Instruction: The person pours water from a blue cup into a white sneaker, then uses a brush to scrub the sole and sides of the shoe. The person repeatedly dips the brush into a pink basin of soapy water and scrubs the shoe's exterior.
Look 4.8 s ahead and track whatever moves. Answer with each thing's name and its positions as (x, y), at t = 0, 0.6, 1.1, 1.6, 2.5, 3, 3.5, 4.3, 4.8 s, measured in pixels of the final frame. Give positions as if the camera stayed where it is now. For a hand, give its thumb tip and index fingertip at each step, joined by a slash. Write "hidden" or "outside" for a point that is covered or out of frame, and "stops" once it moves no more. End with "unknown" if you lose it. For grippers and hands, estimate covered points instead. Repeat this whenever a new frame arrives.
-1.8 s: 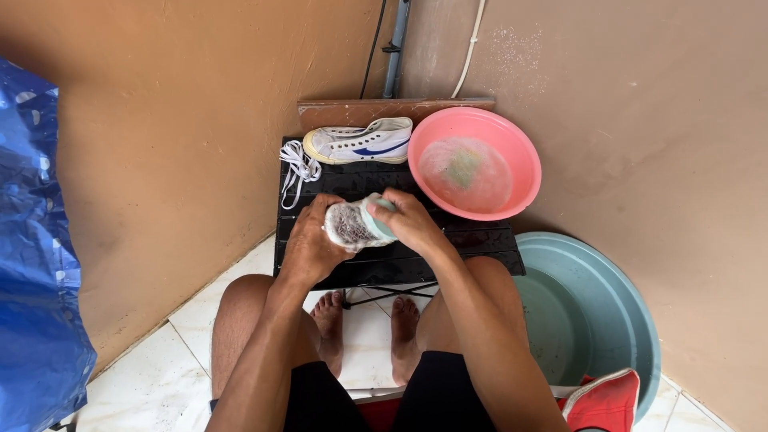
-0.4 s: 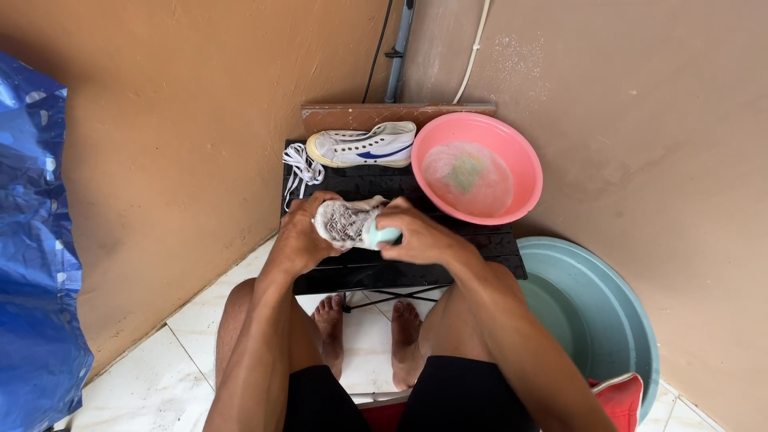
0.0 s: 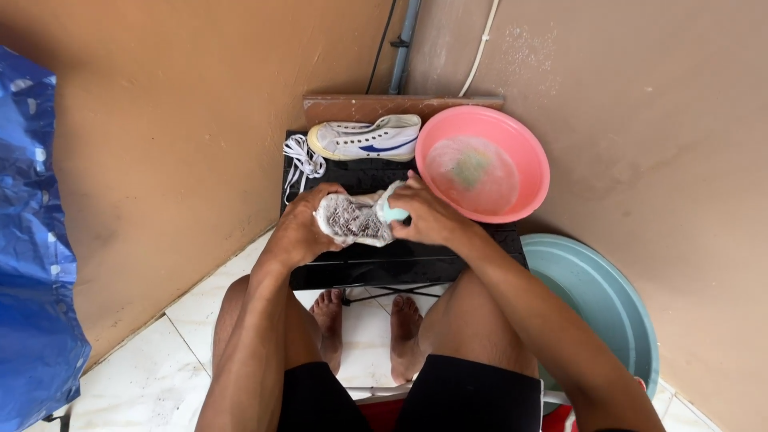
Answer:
mint-green scrub brush: (392, 209) (385, 230) (388, 211) (377, 231) (383, 209) (382, 211) (368, 230) (465, 180) (365, 208)
left hand: (340, 249)/(346, 190) (348, 248)/(347, 194) (355, 249)/(351, 195) (352, 250)/(346, 197) (366, 251)/(354, 199) stops
right hand: (393, 227)/(392, 216) (382, 247)/(387, 240) (382, 223)/(393, 219) (369, 243)/(381, 238) (376, 219)/(391, 214) (373, 215)/(389, 213) (360, 237)/(373, 232) (460, 174)/(472, 175) (349, 203)/(371, 211)

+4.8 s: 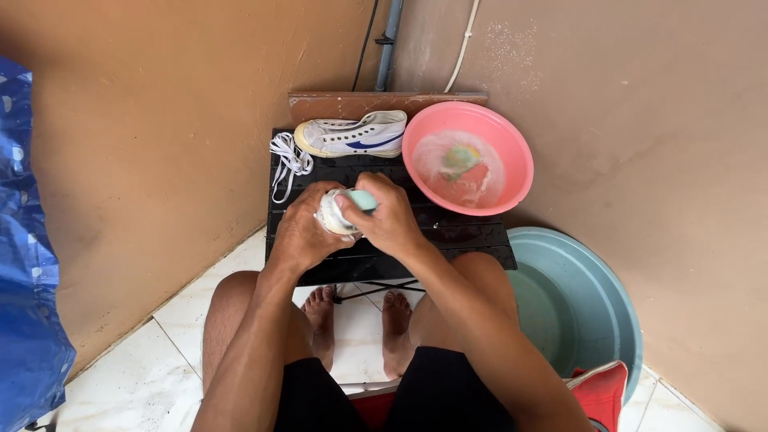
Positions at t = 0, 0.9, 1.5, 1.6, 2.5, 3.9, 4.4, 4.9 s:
soapy white sneaker with dark sole: (336, 214) (348, 218) (343, 213) (341, 214) (346, 213) (338, 220) (346, 219) (351, 219)
mint-green scrub brush: (355, 202) (372, 196) (367, 214) (364, 211) (365, 191) (358, 211) (365, 222) (376, 208)
right hand: (339, 196)/(361, 204) (359, 192)/(378, 200) (351, 219)/(374, 225) (344, 212)/(363, 222) (352, 183)/(372, 195) (353, 193)/(362, 220) (371, 200)/(374, 222) (383, 188)/(387, 213)

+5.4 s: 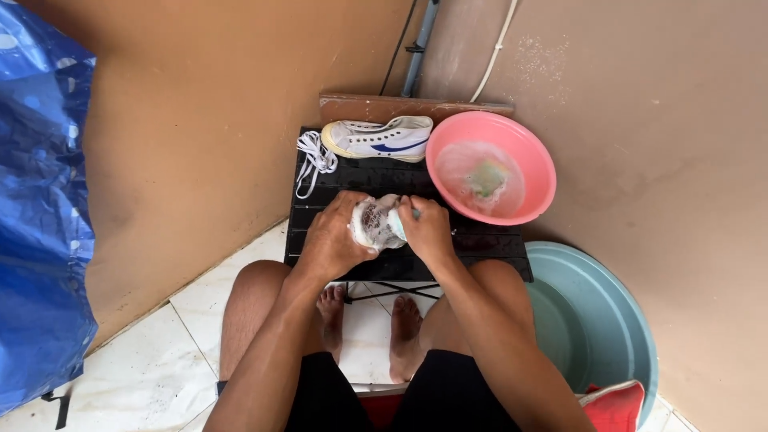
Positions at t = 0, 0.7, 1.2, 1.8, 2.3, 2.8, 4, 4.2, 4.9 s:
soapy white sneaker with dark sole: (376, 223) (372, 224) (369, 221) (379, 226) (369, 216) (367, 216) (369, 215) (362, 213) (364, 219)
mint-green scrub brush: (402, 220) (391, 214) (383, 205) (393, 203) (389, 216) (384, 219) (392, 209) (382, 217) (383, 216)
right hand: (402, 200)/(407, 223) (395, 199)/(403, 222) (382, 191)/(393, 213) (392, 187)/(404, 210) (385, 200)/(398, 219) (378, 201)/(388, 226) (393, 191)/(405, 217) (374, 204)/(393, 226) (371, 203)/(392, 225)

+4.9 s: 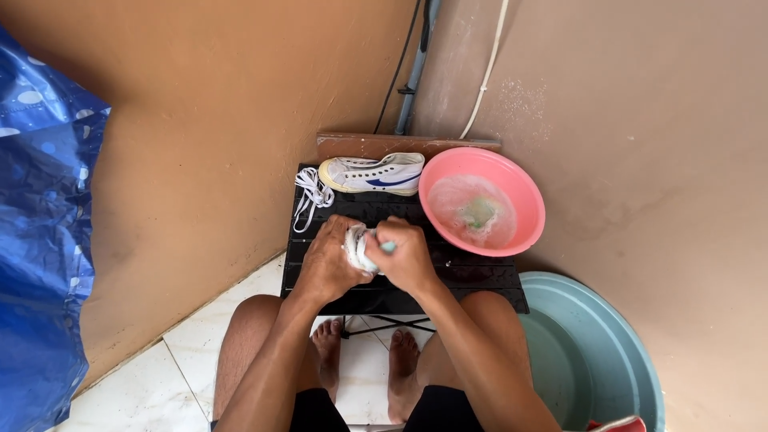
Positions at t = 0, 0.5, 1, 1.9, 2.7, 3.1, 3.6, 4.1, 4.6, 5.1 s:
mint-green scrub brush: (377, 246) (380, 238) (387, 226) (376, 251) (376, 247) (384, 247) (385, 233) (376, 238) (371, 245) (381, 229)
right hand: (365, 234)/(385, 254) (377, 221)/(388, 242) (386, 212)/(397, 232) (361, 240)/(382, 258) (363, 232)/(383, 258) (386, 230)/(396, 255) (387, 215)/(394, 240) (373, 223)/(387, 245) (358, 247)/(380, 267) (376, 215)/(391, 238)

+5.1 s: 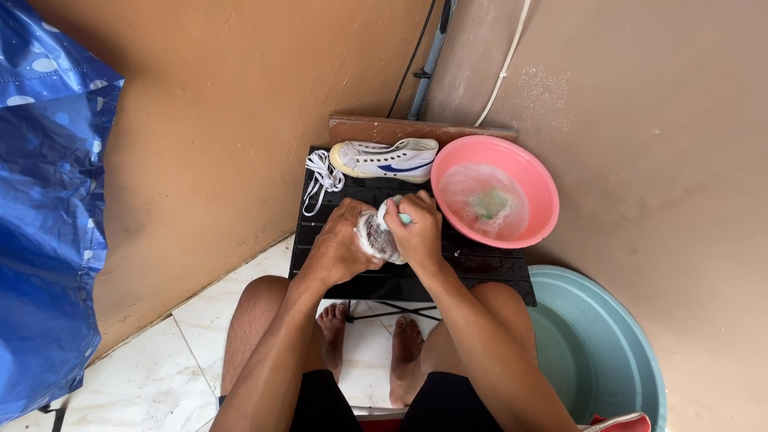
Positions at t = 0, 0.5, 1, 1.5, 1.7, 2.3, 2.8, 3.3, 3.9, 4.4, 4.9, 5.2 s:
mint-green scrub brush: (394, 215) (389, 220) (383, 230) (387, 213) (381, 220) (393, 220) (402, 217) (392, 217) (384, 242) (396, 231) (393, 224) (399, 219)
right hand: (390, 201)/(403, 225) (383, 206)/(395, 226) (363, 233)/(387, 244) (371, 217)/(389, 225) (363, 222)/(380, 231) (380, 220)/(397, 232) (388, 215)/(403, 224) (376, 219)/(389, 224) (370, 240)/(387, 256) (388, 228)/(400, 239) (381, 225)/(394, 233) (390, 218)/(405, 228)

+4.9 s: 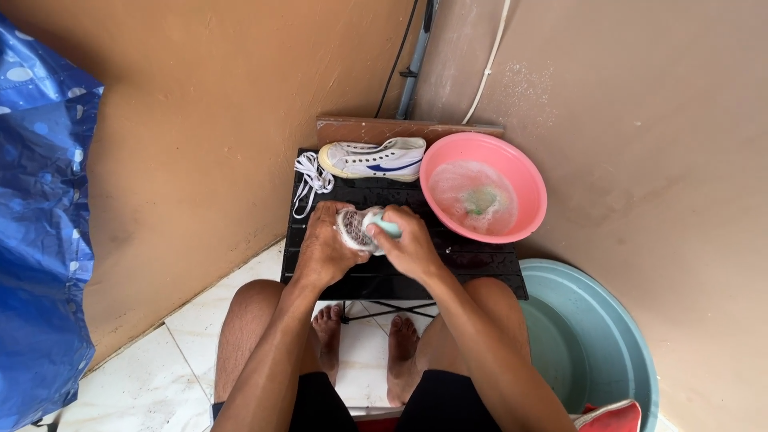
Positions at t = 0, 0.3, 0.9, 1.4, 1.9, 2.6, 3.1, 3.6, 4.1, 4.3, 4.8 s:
soapy white sneaker with dark sole: (356, 229) (364, 234) (355, 232) (357, 235) (363, 236) (368, 239) (359, 237) (360, 233) (358, 236) (368, 240) (358, 234)
mint-green scrub brush: (382, 224) (388, 219) (368, 235) (367, 233) (373, 219) (381, 221) (374, 225) (375, 246) (376, 238) (389, 220) (376, 231)
left hand: (367, 256)/(350, 212) (367, 264)/(356, 216) (363, 261)/(357, 214) (365, 262)/(358, 218) (364, 265)/(359, 221) (367, 269)/(361, 221) (367, 264)/(358, 220) (369, 262)/(360, 220) (367, 267)/(358, 219) (368, 272)/(363, 222) (370, 265)/(354, 218)
right hand: (369, 227)/(383, 233) (379, 219)/(394, 228) (353, 244)/(378, 252) (349, 242)/(368, 250) (358, 226)/(375, 234) (369, 223)/(386, 233) (359, 231)/(377, 240) (355, 250)/(383, 257) (362, 244)/(384, 254) (378, 220)/(393, 229) (365, 229)/(382, 241)

